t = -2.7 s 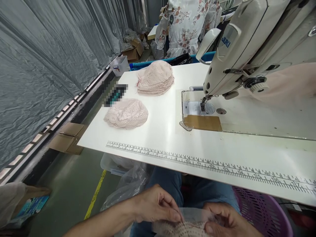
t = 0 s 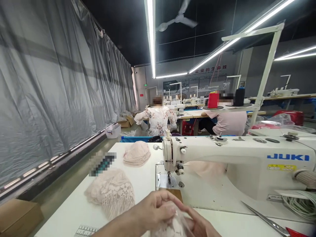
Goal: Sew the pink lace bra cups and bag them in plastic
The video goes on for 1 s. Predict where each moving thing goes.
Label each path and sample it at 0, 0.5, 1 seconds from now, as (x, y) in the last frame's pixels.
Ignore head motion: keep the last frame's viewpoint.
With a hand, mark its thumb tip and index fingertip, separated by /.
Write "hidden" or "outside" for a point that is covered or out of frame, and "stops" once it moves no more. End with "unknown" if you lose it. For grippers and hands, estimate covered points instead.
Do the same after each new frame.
sheer pale pink cup piece: (172, 225) (178, 193) (172, 221)
left hand: (179, 207)/(180, 209) (172, 188)/(173, 199) outside

